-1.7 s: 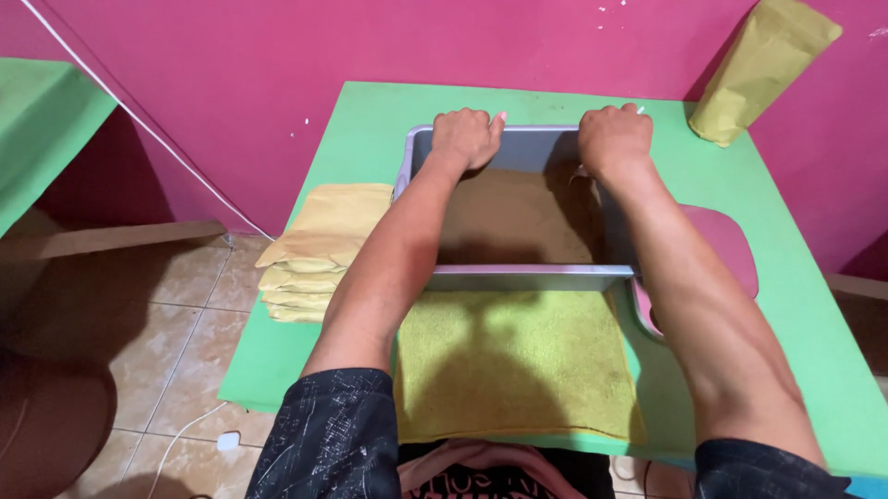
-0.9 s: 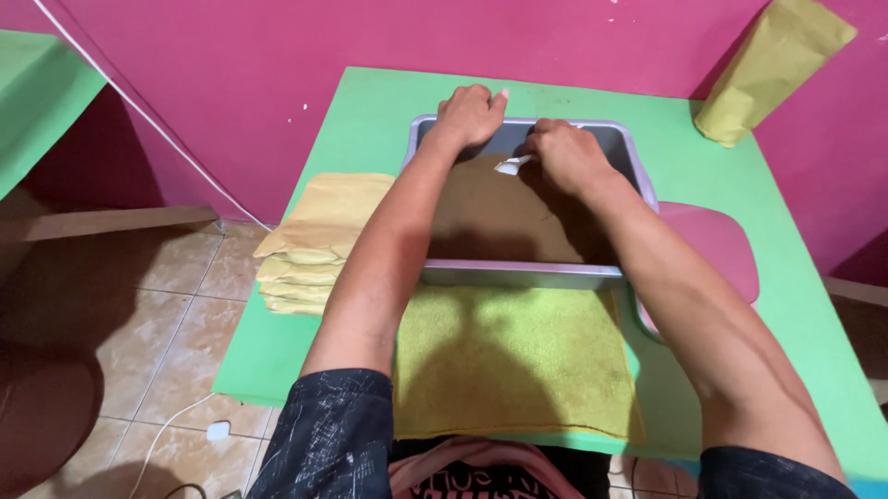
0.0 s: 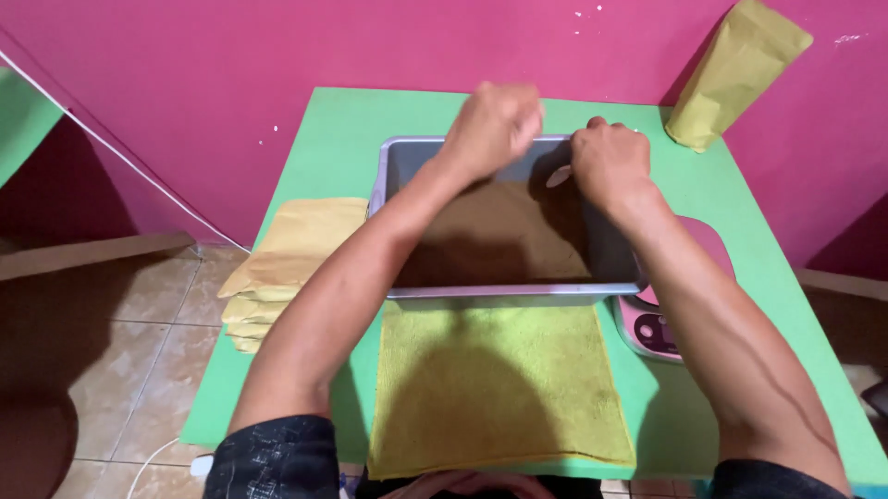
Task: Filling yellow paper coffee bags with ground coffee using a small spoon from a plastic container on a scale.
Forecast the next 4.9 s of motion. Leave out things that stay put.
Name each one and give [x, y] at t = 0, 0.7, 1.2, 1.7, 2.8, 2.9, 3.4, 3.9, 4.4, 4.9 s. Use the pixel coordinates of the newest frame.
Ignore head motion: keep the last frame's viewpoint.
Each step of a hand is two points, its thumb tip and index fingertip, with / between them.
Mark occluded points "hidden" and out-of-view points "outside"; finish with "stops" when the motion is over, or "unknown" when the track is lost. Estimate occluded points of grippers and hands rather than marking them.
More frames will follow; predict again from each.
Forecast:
small white plastic spoon: [566, 172] [493, 186] [494, 173] [455, 179] hidden hidden [543, 180] [487, 173] [429, 177] [460, 185]
left hand: [530, 122]/[522, 131] [486, 135]/[478, 138] [507, 86]/[504, 95] [440, 102]/[442, 90] [450, 107]/[447, 137] [451, 113]/[450, 136] [464, 133]/[456, 142] [442, 99]/[443, 127] [416, 81]/[442, 101] [416, 81]/[444, 101]
right hand: [572, 165]/[587, 160] [508, 162]/[508, 171] [513, 156]/[512, 155] [470, 173]/[478, 167] [560, 176]/[555, 180] [565, 177]/[558, 178] [556, 157]/[559, 160] [515, 162]/[508, 164] [449, 162]/[446, 155] [475, 167]/[474, 168]

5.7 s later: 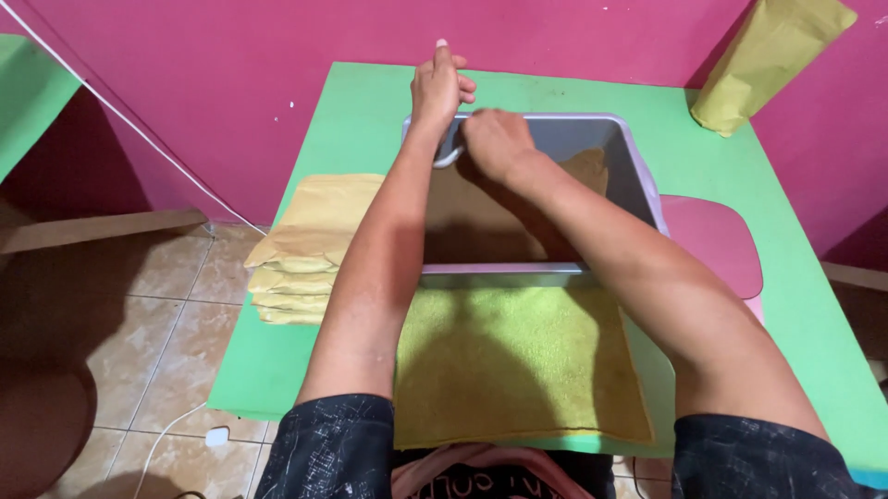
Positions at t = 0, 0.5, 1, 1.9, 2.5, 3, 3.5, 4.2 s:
small white plastic spoon: [454, 155] [532, 147] [592, 150] [613, 236] [502, 188] [439, 200] [487, 158] hidden
left hand: [441, 43]/[470, 68] [480, 63]/[472, 105] [496, 105]/[488, 116] [507, 108]/[490, 119] [452, 48]/[463, 78] [398, 43]/[441, 63] [423, 44]/[453, 77] [436, 48]/[453, 97]
right hand: [478, 153]/[479, 152] [558, 137]/[551, 142] [613, 127]/[615, 134] [640, 206]/[635, 226] [504, 239]/[498, 245] [443, 189]/[452, 182] [484, 153]/[496, 140] [558, 207]/[567, 218]

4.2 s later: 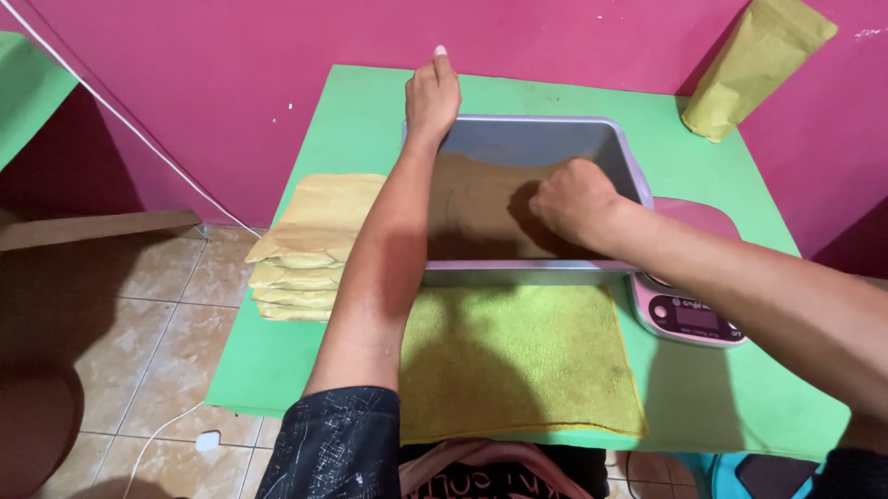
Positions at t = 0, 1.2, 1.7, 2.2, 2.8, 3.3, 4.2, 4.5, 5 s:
small white plastic spoon: hidden hidden [517, 191] [513, 205] [507, 222] [512, 218] [518, 212] [515, 202] [521, 188]
left hand: [437, 49]/[453, 98] [441, 55]/[450, 93] [440, 57]/[446, 94] [448, 61]/[446, 95] [455, 75]/[453, 95] [455, 83]/[462, 90] stops
right hand: [555, 207]/[563, 218] [520, 225]/[508, 221] [534, 168]/[530, 176] [489, 198]/[491, 209] [508, 206]/[518, 214] [526, 194]/[529, 201] [518, 196]/[521, 190] [514, 189]/[521, 183] [527, 202]/[524, 183]

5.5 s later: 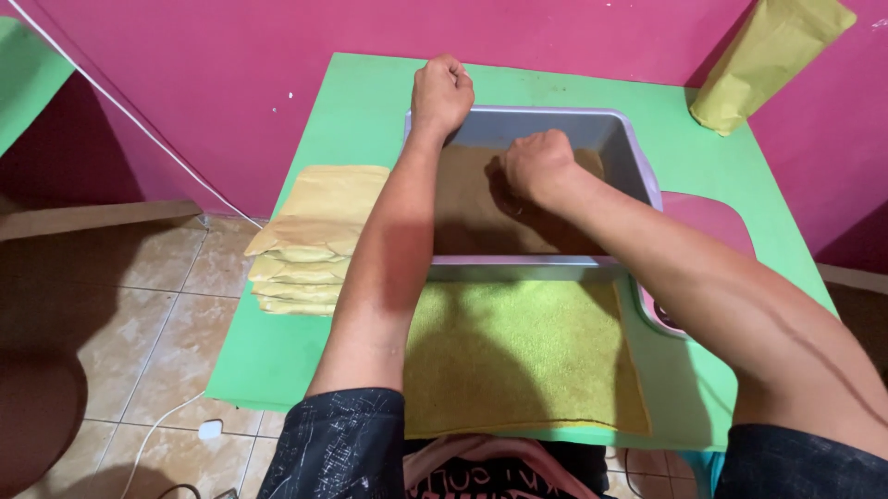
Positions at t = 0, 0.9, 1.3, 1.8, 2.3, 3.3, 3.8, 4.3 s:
small white plastic spoon: [516, 205] [535, 204] [518, 191] [529, 207] [504, 208] [507, 197] [476, 192] [505, 194]
left hand: [454, 80]/[464, 84] [456, 82]/[465, 86] [456, 82]/[465, 87] [457, 82]/[466, 86] [459, 81]/[466, 86] [460, 85]/[466, 91] [463, 84]/[468, 92] [473, 92]/[468, 91]
right hand: [515, 186]/[520, 177] [524, 202]/[528, 178] [524, 187]/[532, 182] [537, 208]/[528, 189] [506, 198]/[516, 194] [540, 186]/[522, 193] [503, 183]/[493, 183] [531, 183]/[522, 181]

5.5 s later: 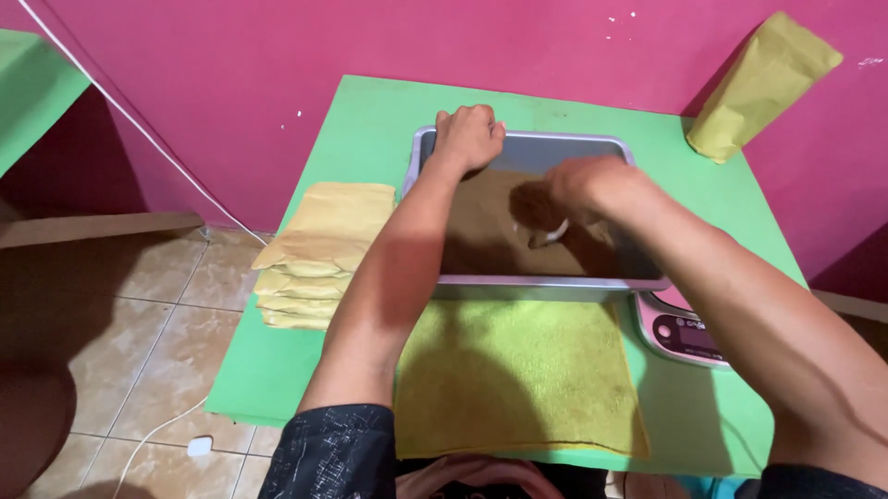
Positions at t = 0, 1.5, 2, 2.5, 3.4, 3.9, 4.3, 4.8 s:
small white plastic spoon: [555, 231] hidden [486, 231] [481, 232] [543, 227] [521, 232] [503, 237] [524, 238]
left hand: [501, 124]/[489, 134] [499, 125]/[490, 137] [489, 122]/[487, 131] [480, 110]/[486, 117] [485, 117]/[485, 123] stops
right hand: [557, 210]/[568, 196] [555, 246]/[529, 226] [501, 226]/[498, 224] [485, 222]/[488, 224] [540, 203]/[536, 207] [572, 213]/[565, 211] [515, 242]/[505, 238] [539, 223]/[532, 218]

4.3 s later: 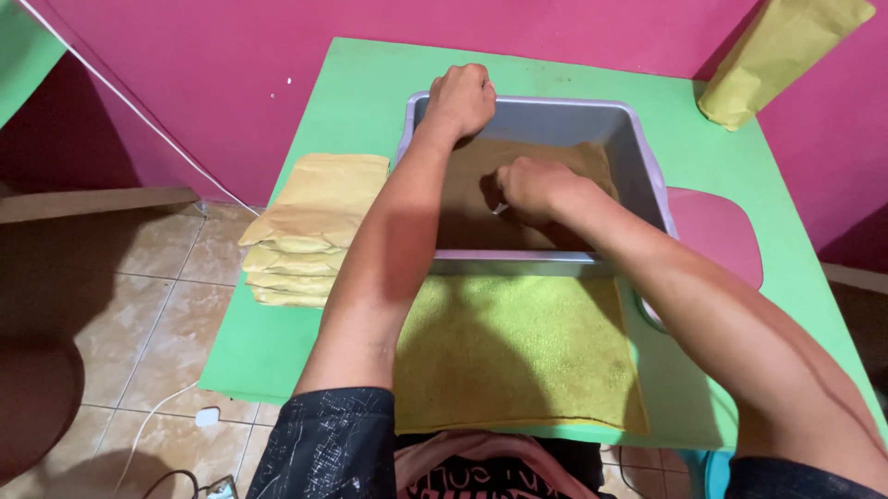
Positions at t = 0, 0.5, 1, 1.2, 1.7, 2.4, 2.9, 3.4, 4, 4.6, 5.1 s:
small white plastic spoon: [501, 208] [523, 209] [496, 203] [520, 192] [488, 219] [485, 213] [508, 202] [557, 215] [586, 212] [591, 196] [599, 186]
right hand: [514, 213]/[503, 209] [540, 193]/[532, 188] [523, 204]/[514, 210] [525, 182]/[528, 183] [518, 215]/[499, 212] [500, 207]/[488, 195] [545, 203]/[527, 191] [570, 194]/[573, 198] [597, 205]/[596, 194] [600, 188]/[590, 175] [598, 187]/[585, 162]

